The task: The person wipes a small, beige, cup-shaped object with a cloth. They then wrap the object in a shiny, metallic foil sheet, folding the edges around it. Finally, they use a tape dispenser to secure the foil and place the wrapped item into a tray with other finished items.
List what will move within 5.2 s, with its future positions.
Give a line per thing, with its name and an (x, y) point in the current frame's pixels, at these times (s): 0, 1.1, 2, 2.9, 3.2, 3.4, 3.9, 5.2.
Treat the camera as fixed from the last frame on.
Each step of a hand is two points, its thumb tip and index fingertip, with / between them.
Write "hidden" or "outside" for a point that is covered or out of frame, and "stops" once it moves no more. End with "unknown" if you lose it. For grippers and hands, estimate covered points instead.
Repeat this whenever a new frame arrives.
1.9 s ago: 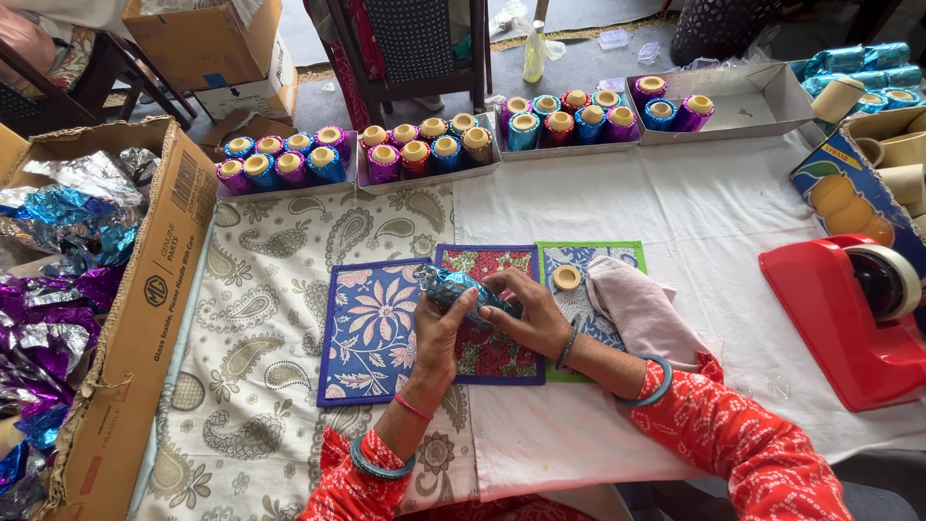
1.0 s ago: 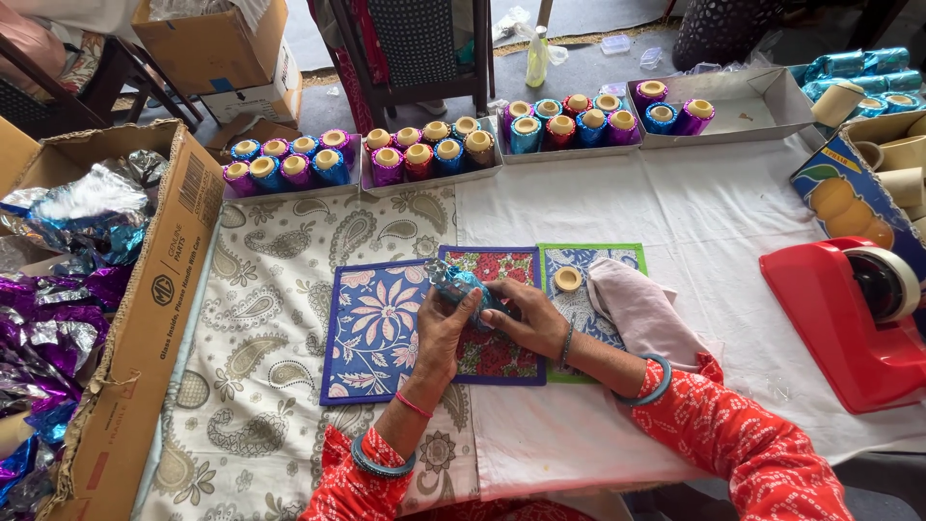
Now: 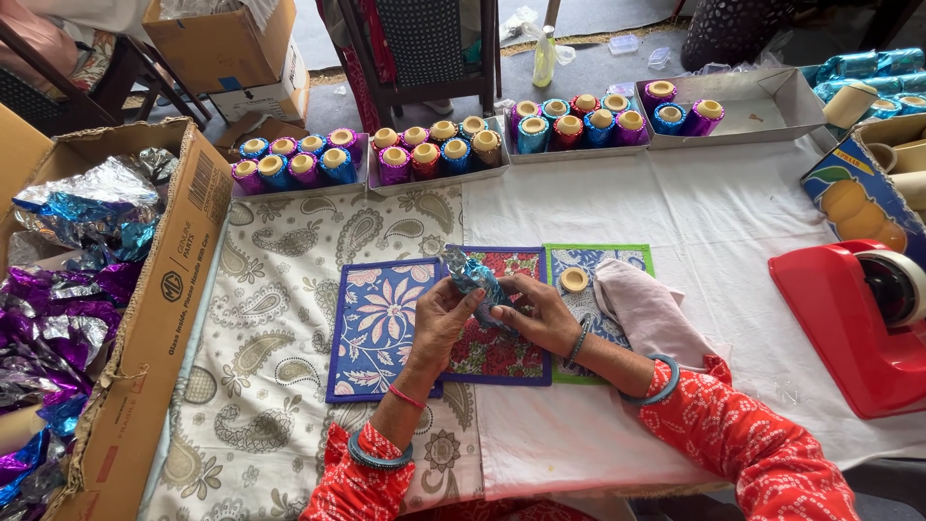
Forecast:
small cup wrapped in blue foil: (477, 282) (472, 292) (485, 299) (484, 300) (483, 300) (481, 301) (484, 301) (470, 286)
right hand: (494, 312)/(490, 283) (491, 322)/(483, 293) outside outside outside outside outside (481, 311)/(490, 303)

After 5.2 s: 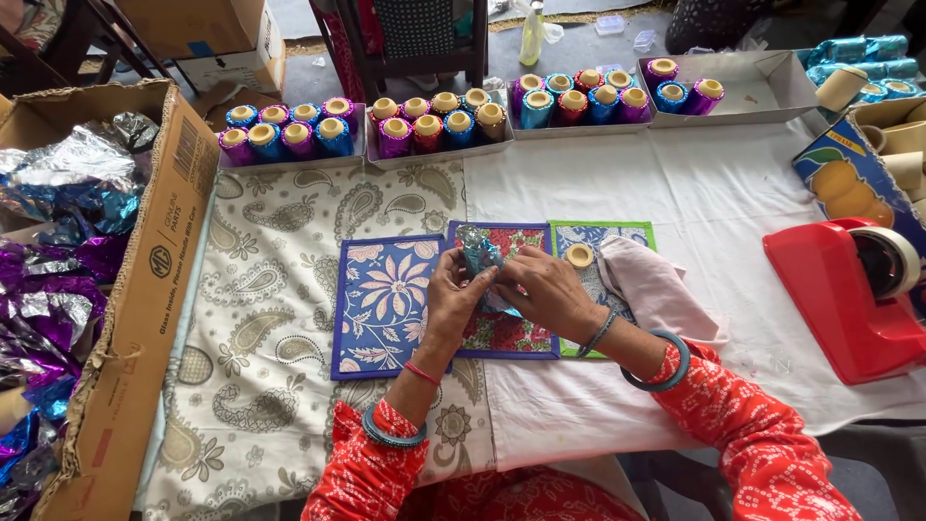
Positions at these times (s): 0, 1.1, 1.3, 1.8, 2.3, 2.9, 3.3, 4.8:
small cup wrapped in blue foil: (483, 265) (498, 282) (501, 283) (506, 285) (505, 274) (499, 274) (495, 271) (505, 287)
left hand: (492, 270)/(475, 250) (502, 277)/(491, 256) (502, 280)/(494, 260) (503, 279)/(496, 258) (499, 275)/(489, 247) (487, 272)/(482, 242) (481, 267)/(479, 242) (496, 277)/(497, 270)
right hand: (497, 291)/(506, 282) (508, 295)/(534, 284) (511, 301)/(540, 282) (526, 266)/(531, 261) (519, 277)/(509, 262) (526, 267)/(513, 256) (516, 286)/(512, 245) (511, 267)/(515, 268)

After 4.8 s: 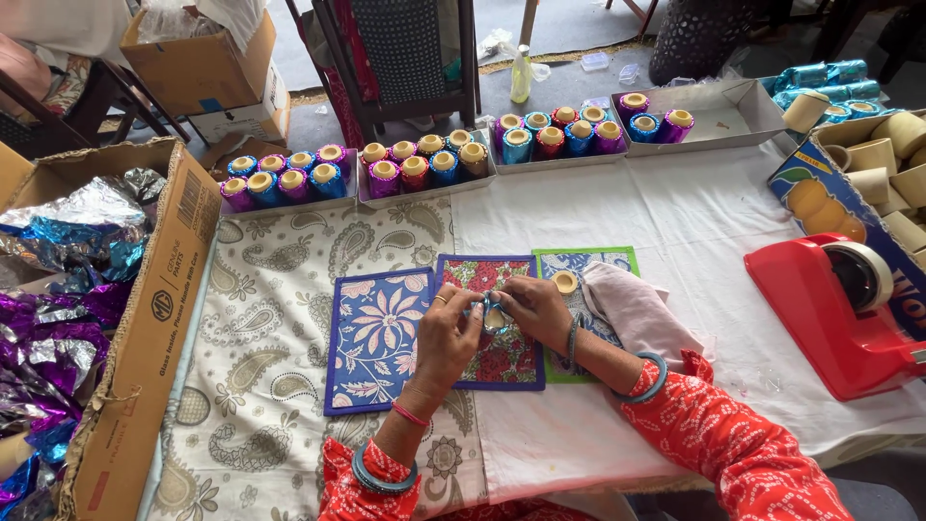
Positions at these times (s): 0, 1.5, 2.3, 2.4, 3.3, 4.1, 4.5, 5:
right hand: (495, 296)/(499, 297) (498, 306)/(493, 301) (492, 312)/(490, 297) (491, 311)/(490, 297) (490, 325)/(488, 298) (492, 328)/(486, 298) (488, 324)/(485, 298) (488, 321)/(490, 297)

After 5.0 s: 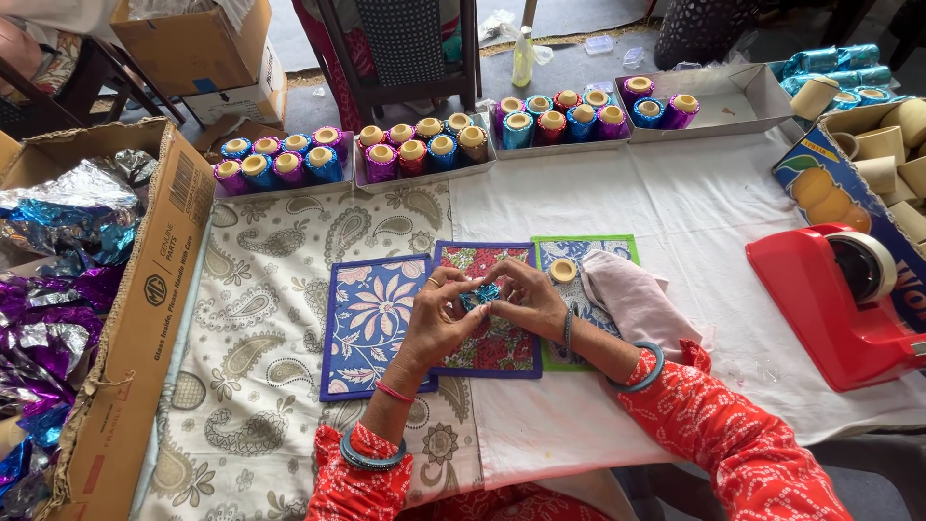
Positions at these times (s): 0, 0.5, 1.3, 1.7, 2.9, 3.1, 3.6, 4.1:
left hand: (485, 309)/(482, 281) (478, 308)/(481, 281) (476, 303)/(482, 281) (477, 304)/(484, 281) (467, 299)/(473, 282) (468, 301)/(474, 283) stops

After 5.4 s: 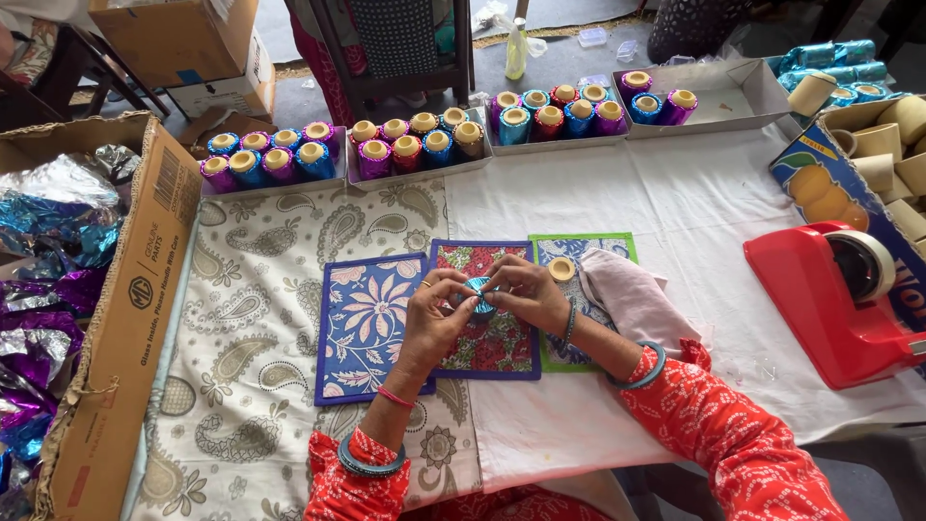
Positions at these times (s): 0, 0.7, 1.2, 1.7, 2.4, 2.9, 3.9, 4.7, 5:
right hand: (488, 297)/(483, 291) (499, 289)/(500, 266) (899, 324)/(905, 316) outside (915, 318)/(915, 317) outside (528, 312)/(533, 307) (476, 288)/(485, 281) (473, 286)/(485, 267)

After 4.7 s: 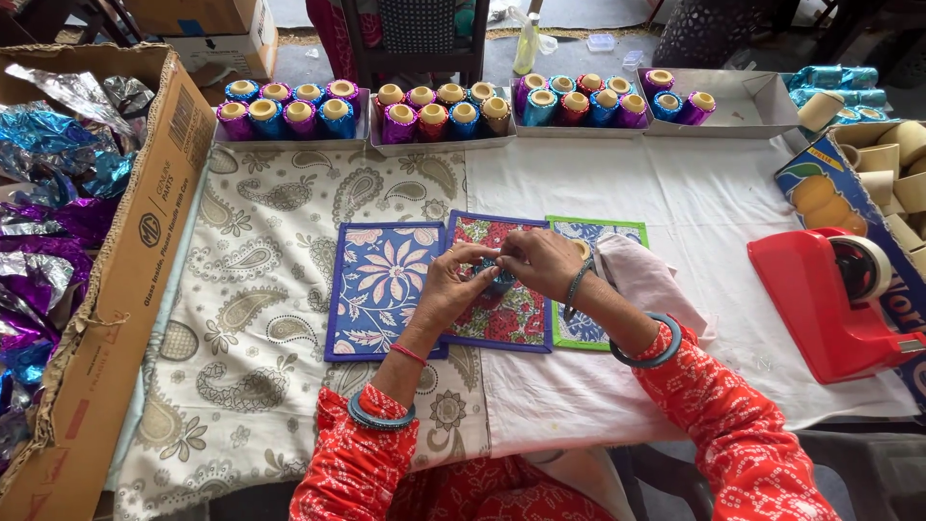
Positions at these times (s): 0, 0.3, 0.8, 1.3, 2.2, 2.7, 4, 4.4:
small cup wrapped in blue foil: (493, 274) (498, 270) (502, 267) (504, 268) (512, 260) (512, 254) (506, 267) (503, 265)
left hand: (500, 273)/(499, 255) (500, 273)/(500, 255) (499, 269)/(501, 257) (500, 269)/(504, 258) (515, 278)/(523, 273) (521, 270)/(508, 246) (499, 274)/(509, 244) (505, 271)/(490, 246)
right hand: (502, 259)/(510, 255) (499, 257)/(511, 240) (512, 260)/(525, 255) (519, 265)/(519, 249) (531, 254)/(527, 257) (522, 275)/(534, 234) (517, 283)/(518, 267) (517, 280)/(517, 269)

